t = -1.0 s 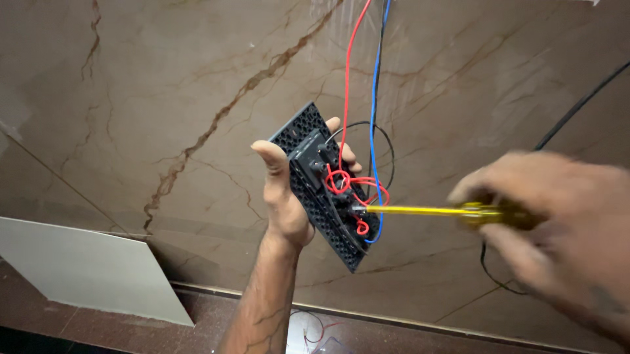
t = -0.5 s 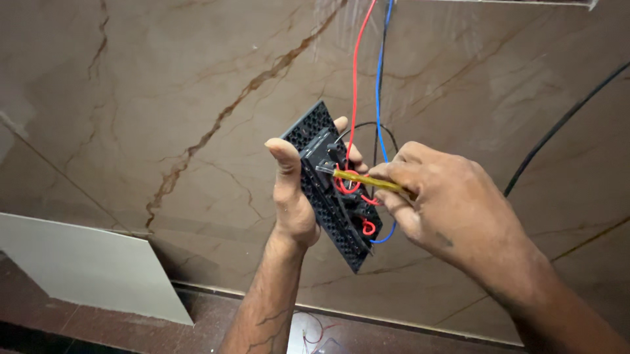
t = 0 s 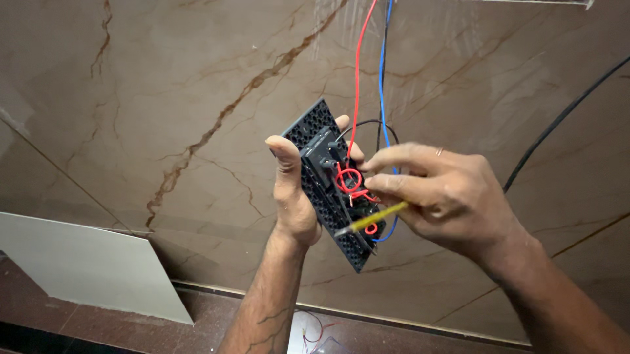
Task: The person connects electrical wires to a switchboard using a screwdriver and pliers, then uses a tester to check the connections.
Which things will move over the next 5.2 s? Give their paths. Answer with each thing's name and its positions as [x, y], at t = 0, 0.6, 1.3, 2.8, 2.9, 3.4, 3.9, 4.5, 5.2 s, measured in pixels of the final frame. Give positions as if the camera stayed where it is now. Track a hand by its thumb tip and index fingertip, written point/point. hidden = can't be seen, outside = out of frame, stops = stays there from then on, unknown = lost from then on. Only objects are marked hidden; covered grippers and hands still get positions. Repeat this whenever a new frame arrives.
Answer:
black switchboard plate: [333, 185] [340, 186] [348, 187] [355, 189] [355, 189] [355, 187] [354, 188] [353, 192] [347, 191]
yellow tester screwdriver: [394, 209] [400, 173] [399, 215] [402, 225] [394, 233] [412, 204] [396, 205] [407, 208] [396, 182]
looped red wire: [352, 183] [359, 179] [368, 175] [373, 182] [372, 182] [375, 180] [372, 182] [372, 187] [369, 189]
left hand: [269, 147]/[342, 120] [284, 138]/[349, 119] [300, 132]/[356, 121] [311, 141]/[365, 130] [312, 140]/[365, 131] [314, 139]/[366, 131] [313, 140]/[366, 133] [303, 138]/[374, 132] [303, 138]/[371, 128]
right hand: [383, 197]/[371, 180] [382, 184]/[379, 172] [396, 184]/[387, 170] [384, 189]/[383, 177] [381, 193]/[382, 177] [405, 186]/[387, 170] [401, 186]/[379, 174] [390, 188]/[378, 180] [389, 183]/[373, 180]

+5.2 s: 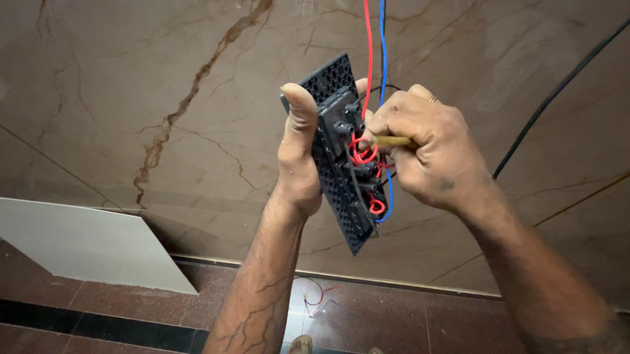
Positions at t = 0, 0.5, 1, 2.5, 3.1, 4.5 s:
black switchboard plate: [341, 154] [338, 159] [328, 160] [325, 156] [330, 162] [345, 189]
yellow tester screwdriver: [396, 142] [401, 157] [448, 193] [447, 165] [376, 127] [421, 152]
looped red wire: [365, 151] [354, 151] [353, 152] [350, 148] [347, 152] [374, 182]
left hand: [285, 92]/[367, 80] [263, 90]/[364, 85] [247, 100]/[344, 90] [258, 113]/[330, 88] [252, 123]/[330, 93] [304, 192]/[268, 185]
right hand: [388, 144]/[369, 142] [385, 141]/[367, 140] [444, 207]/[445, 177] [435, 179]/[442, 152] [375, 153]/[368, 134] [385, 165]/[381, 172]

